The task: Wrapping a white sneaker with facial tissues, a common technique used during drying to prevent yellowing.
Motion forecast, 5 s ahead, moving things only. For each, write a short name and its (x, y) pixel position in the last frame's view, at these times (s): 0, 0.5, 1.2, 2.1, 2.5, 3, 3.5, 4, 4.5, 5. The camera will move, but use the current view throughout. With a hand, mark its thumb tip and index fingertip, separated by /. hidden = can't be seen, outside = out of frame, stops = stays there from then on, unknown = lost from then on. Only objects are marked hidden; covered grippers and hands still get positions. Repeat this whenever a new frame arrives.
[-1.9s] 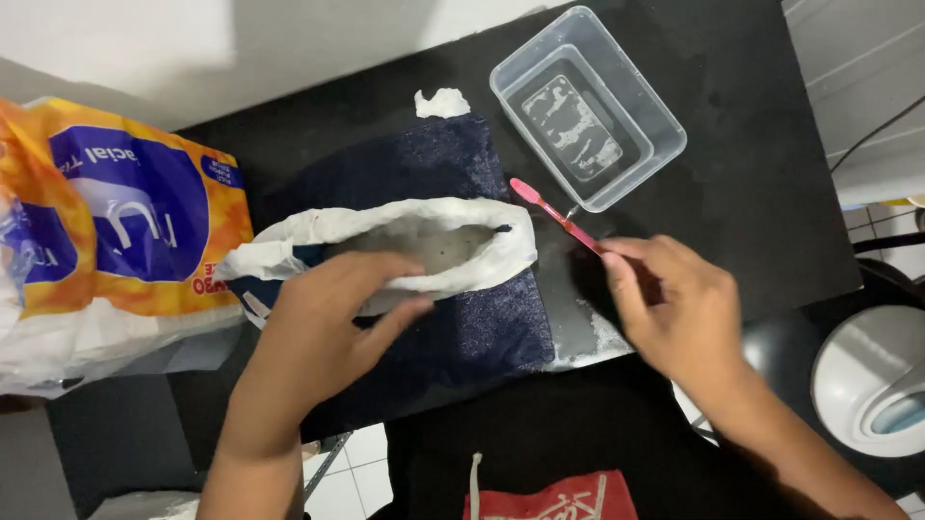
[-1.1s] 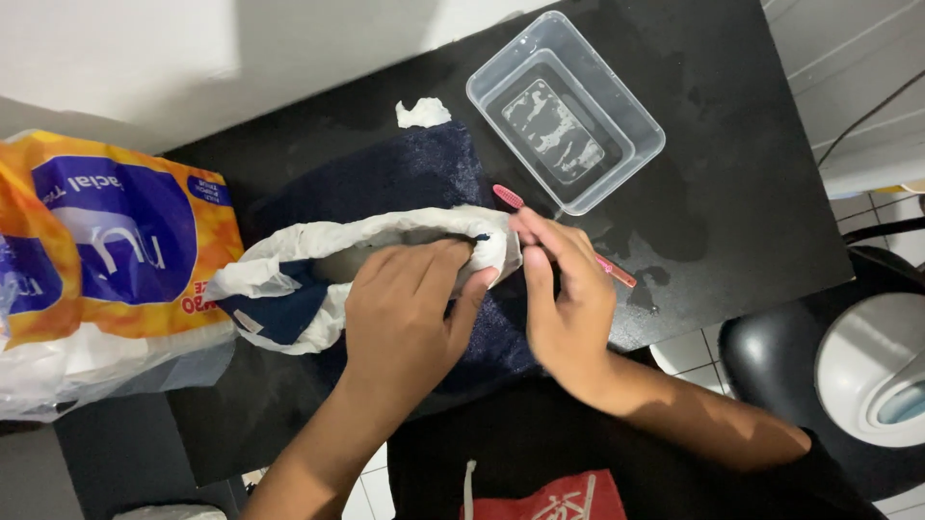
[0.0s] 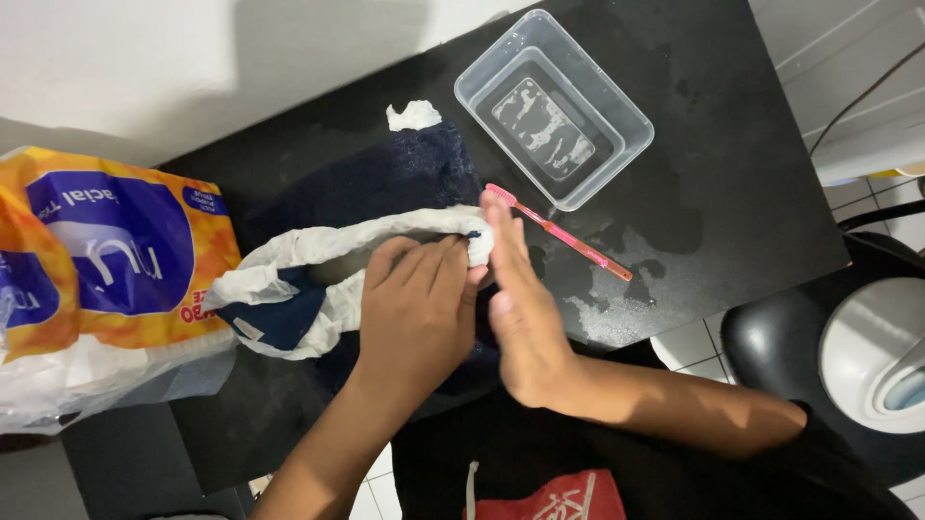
white sneaker wrapped in tissue: (354, 272) (350, 274) (352, 273) (350, 268) (340, 269) (341, 290) (268, 342) stops
white facial tissue: hidden hidden hidden hidden outside outside outside (287, 183) (394, 62) (305, 45)
left hand: (485, 267)/(467, 241) (481, 270)/(469, 247) (483, 266)/(467, 245) (492, 264)/(460, 241) (485, 274)/(442, 240) outside outside outside (145, 113)/outside outside
right hand: (502, 293)/(493, 205) (479, 290)/(488, 193) (482, 248)/(472, 204) (504, 270)/(498, 206) (507, 270)/(497, 212) (498, 290)/(485, 237) (484, 204)/(485, 118) (342, 141)/(307, 107) outside outside

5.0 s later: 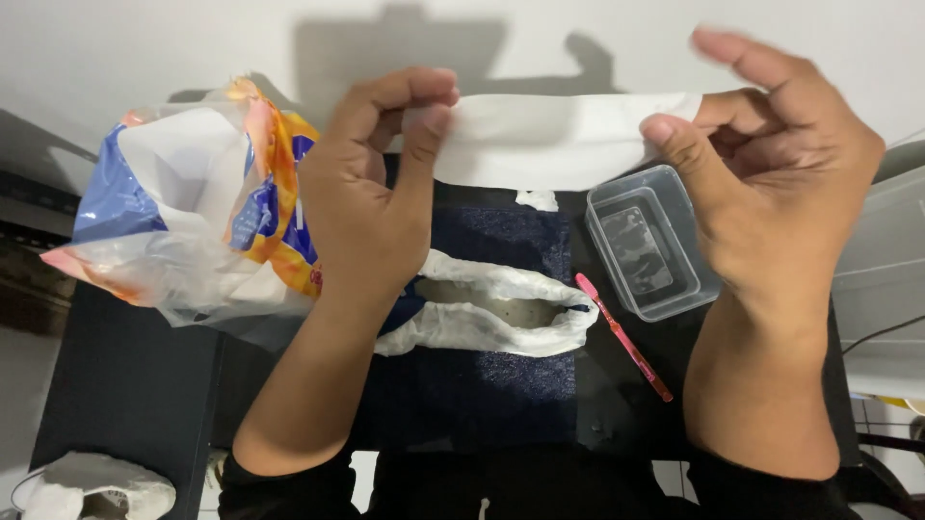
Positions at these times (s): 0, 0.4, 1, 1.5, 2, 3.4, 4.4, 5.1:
white sneaker wrapped in tissue: (477, 306) (477, 306) (477, 306) (477, 306) (477, 306) (392, 291) (409, 299) (416, 300)
white facial tissue: (556, 140) (549, 135) (599, 229) (533, 325) (441, 320) (431, 313) (444, 344) (447, 337)
left hand: (438, 106)/(443, 85) (457, 122)/(466, 90) (428, 139)/(426, 112) (449, 346)/(447, 337) (402, 344)/(401, 338) (425, 341)/(409, 301) (420, 336)/(417, 306) (431, 353)/(424, 300)
right hand: (643, 116)/(703, 39) (677, 98)/(686, 102) (585, 155)/(604, 127) (506, 274)/(504, 262) (394, 281)/(388, 225) (432, 338)/(419, 323) (445, 323)/(438, 295) (459, 318)/(463, 290)

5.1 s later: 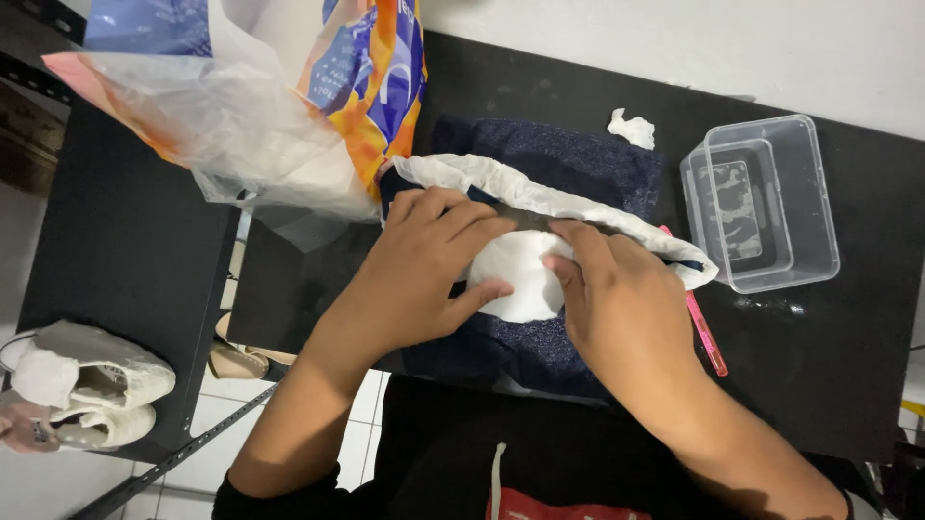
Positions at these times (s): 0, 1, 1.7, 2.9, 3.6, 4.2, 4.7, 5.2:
white sneaker wrapped in tissue: (542, 225) (535, 225) (511, 223) (489, 220) (501, 224) (503, 215) (507, 219) (502, 225)
white facial tissue: (520, 274) (533, 264) (532, 265) (520, 256) (529, 263) (555, 265) (534, 262) (526, 262)
left hand: (513, 290)/(513, 228) (580, 344)/(511, 265) (569, 335)/(493, 266) (563, 287)/(477, 246) (563, 335)/(469, 279) (597, 299)/(519, 230) (586, 352)/(496, 271) (614, 329)/(507, 251)
right hand: (553, 256)/(562, 224) (551, 239)/(537, 211) (544, 234)/(527, 216) (511, 215)/(487, 231) (533, 212)/(511, 210) (515, 216)/(515, 298) (532, 205)/(524, 217) (521, 228)/(503, 237)

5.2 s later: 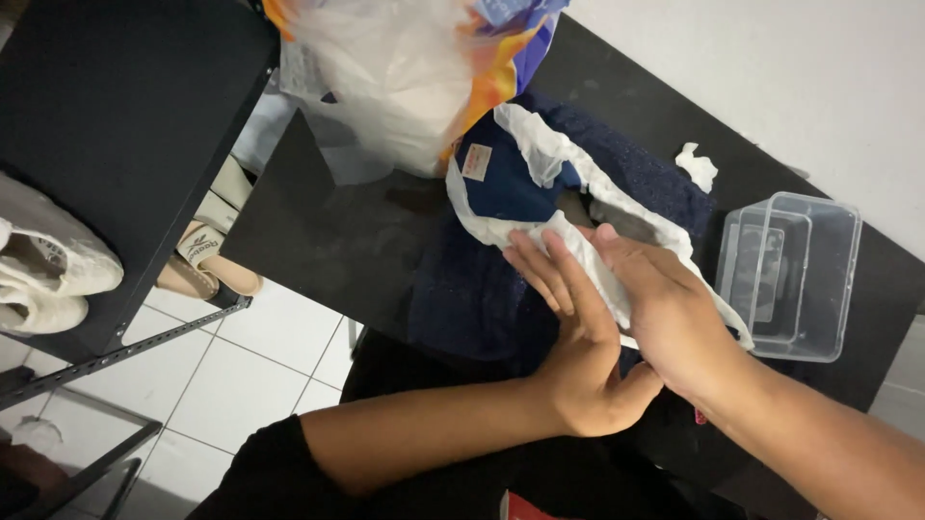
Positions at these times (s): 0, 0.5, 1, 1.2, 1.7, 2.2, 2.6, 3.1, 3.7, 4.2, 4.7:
white sneaker wrapped in tissue: (585, 220) (577, 221) (585, 219) (589, 219) (617, 240) (691, 255) (666, 254) (712, 257) (778, 248) (708, 250) (796, 277)
white facial tissue: (590, 264) (574, 261) (572, 261) (586, 258) (629, 291) hidden hidden hidden hidden hidden hidden
left hand: (657, 357)/(572, 248) (648, 441)/(570, 303) (657, 437)/(580, 297) (595, 380)/(578, 294) (610, 286)/(639, 249) (591, 244)/(659, 251) (552, 209)/(702, 226) (748, 330)/(680, 281) (723, 299)/(704, 323) (676, 285)/(671, 298) (766, 287)/(753, 230)
right hand: (608, 229)/(568, 232) (609, 238)/(577, 229) (604, 241)/(570, 217) (623, 274)/(606, 224) (644, 254)/(651, 214) (739, 292)/(737, 316) (659, 310)/(674, 293) (705, 330)/(702, 319) (614, 378)/(704, 307) (648, 377)/(655, 328) (848, 318)/(862, 293)

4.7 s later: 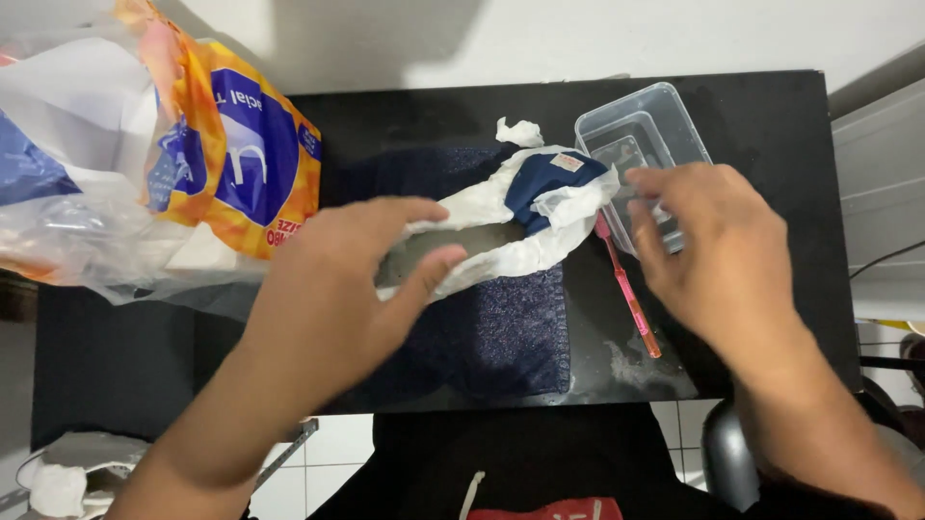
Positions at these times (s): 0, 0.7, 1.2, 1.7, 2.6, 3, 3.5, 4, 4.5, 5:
white sneaker wrapped in tissue: (491, 231) (473, 243) (472, 229) (470, 230) (512, 227) (504, 223) (491, 231) (464, 247) stops
white facial tissue: (79, 113) (79, 113) (79, 113) (79, 113) (79, 113) (79, 113) (79, 113) (29, 83) (498, 152) (576, 81)
left hand: (458, 257)/(443, 215) (524, 157)/(530, 165) (532, 119)/(549, 135) (496, 143)/(506, 133) (521, 177)/(492, 141) (478, 202)/(465, 155) (423, 207)/(419, 162) outside (422, 172)/(365, 205) (527, 151)/(547, 63)
right hand: (641, 206)/(633, 182) (580, 201)/(616, 159) (559, 225)/(635, 171) (556, 196)/(569, 186) (528, 240)/(521, 223) (492, 264)/(496, 239) (533, 258)/(519, 245) (615, 261)/(613, 245) (494, 244)/outside (681, 20)/outside

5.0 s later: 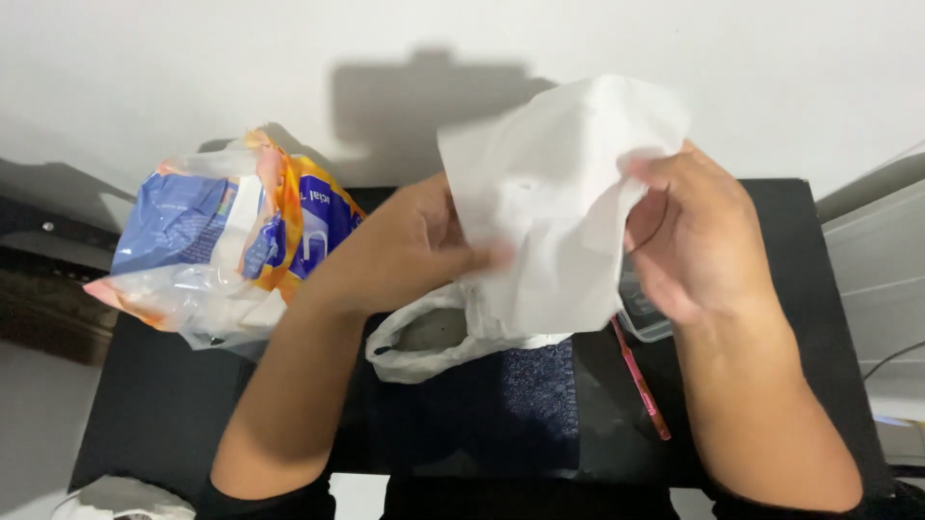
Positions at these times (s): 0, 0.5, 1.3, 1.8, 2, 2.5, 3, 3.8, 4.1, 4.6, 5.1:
white facial tissue: (556, 202) (504, 176) (492, 221) (616, 170) (610, 182) (569, 234) (547, 272) (571, 188) (539, 192) (552, 177) (514, 209)
left hand: (511, 254)/(534, 190) (443, 168)/(387, 93) (429, 160)/(428, 162) (436, 279)/(455, 243) (452, 271)/(473, 256) (489, 251)/(508, 257) (482, 249)/(498, 233) (483, 249)/(491, 252) (488, 251)/(485, 285) (475, 275)/(466, 278) (428, 227)/(458, 172)
right hand: (631, 165)/(617, 140) (594, 171)/(612, 114) (525, 218)/(530, 164) (659, 139)/(634, 101) (656, 144)/(630, 112) (601, 213)/(574, 188) (543, 233)/(506, 215) (582, 183)/(588, 143) (557, 175)/(541, 184) (575, 135)/(564, 134) (581, 190)/(524, 181)

